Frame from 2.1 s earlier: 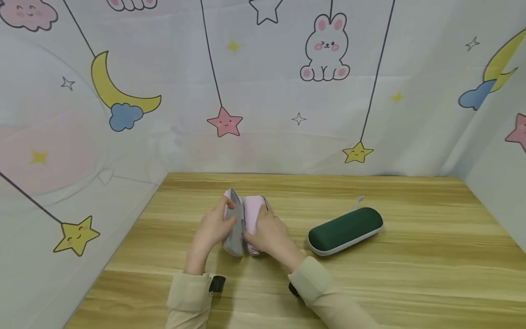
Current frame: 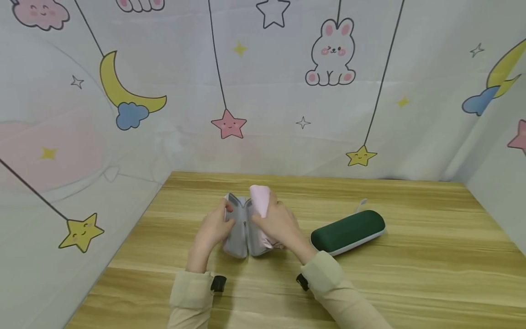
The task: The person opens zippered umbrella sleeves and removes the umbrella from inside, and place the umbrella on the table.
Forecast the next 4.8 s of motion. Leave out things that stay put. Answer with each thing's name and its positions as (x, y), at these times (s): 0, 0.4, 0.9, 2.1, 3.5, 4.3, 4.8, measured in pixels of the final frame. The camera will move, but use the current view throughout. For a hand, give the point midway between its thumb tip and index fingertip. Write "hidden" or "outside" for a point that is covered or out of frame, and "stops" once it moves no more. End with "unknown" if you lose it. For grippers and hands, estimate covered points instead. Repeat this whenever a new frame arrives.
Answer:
folded pink umbrella: (265, 217) (274, 215) (282, 219) (283, 225) stops
left hand: (229, 214) (228, 215) (226, 217) (223, 219) (231, 214) (255, 219) (276, 224)
right hand: (261, 203) (269, 200) (276, 205) (276, 210) (271, 213) (290, 221) (302, 226)

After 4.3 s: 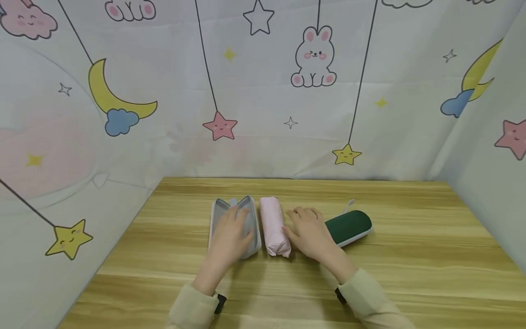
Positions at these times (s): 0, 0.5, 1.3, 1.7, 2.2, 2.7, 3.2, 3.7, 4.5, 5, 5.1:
left hand: (246, 219) (267, 223) (302, 226) (316, 227) (325, 229) (326, 233) (327, 236) (327, 238) (328, 235) stops
right hand: (280, 219) (292, 224) (314, 222) (324, 218) (333, 213) (343, 208) (345, 211) (345, 210) stops

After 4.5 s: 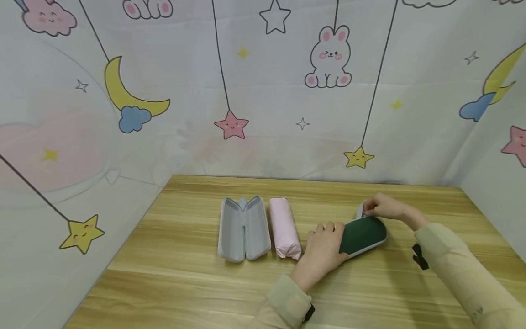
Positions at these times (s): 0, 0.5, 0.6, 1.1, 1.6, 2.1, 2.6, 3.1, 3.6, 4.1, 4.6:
right hand: (359, 214) (358, 213) (360, 214) (363, 214) (367, 216) (371, 217) (374, 219) (380, 224) (384, 232) (386, 236) (387, 240)

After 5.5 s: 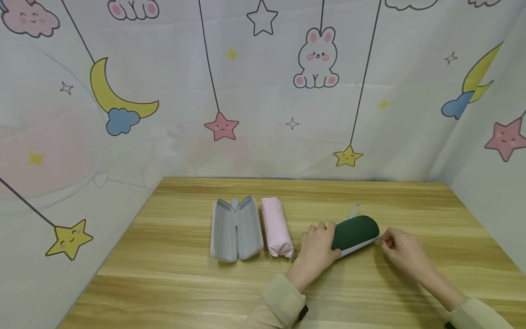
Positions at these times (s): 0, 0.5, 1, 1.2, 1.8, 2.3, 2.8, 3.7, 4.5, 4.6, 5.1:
left hand: (332, 238) (332, 238) (329, 235) (328, 236) (329, 237) (330, 236) (331, 238) (334, 240) (339, 243) stops
right hand: (375, 242) (367, 245) (363, 246) (361, 247) (356, 250) (351, 252) (349, 253) (350, 258) (351, 264) (351, 265) (352, 270)

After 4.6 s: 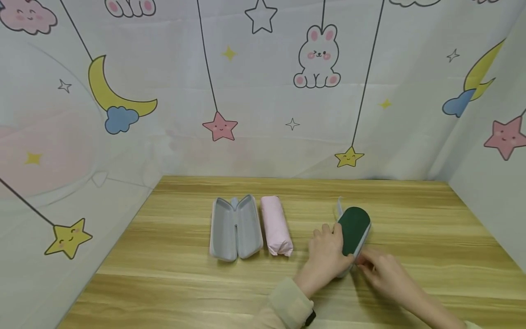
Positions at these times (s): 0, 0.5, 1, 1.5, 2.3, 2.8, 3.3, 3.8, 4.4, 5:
dark green zippered umbrella case: (347, 241) (347, 241) (346, 241) (345, 242) (346, 242) (347, 243) (350, 244) (353, 245) (356, 246) (357, 247)
left hand: (339, 243) (340, 243) (341, 243) (341, 232) (343, 236) (347, 234) (347, 234) (347, 232) (349, 240) (349, 239)
right hand: (351, 264) (352, 270) (352, 271) (352, 271) (351, 271) (358, 273) (363, 278) (368, 283) (379, 285) (384, 285)

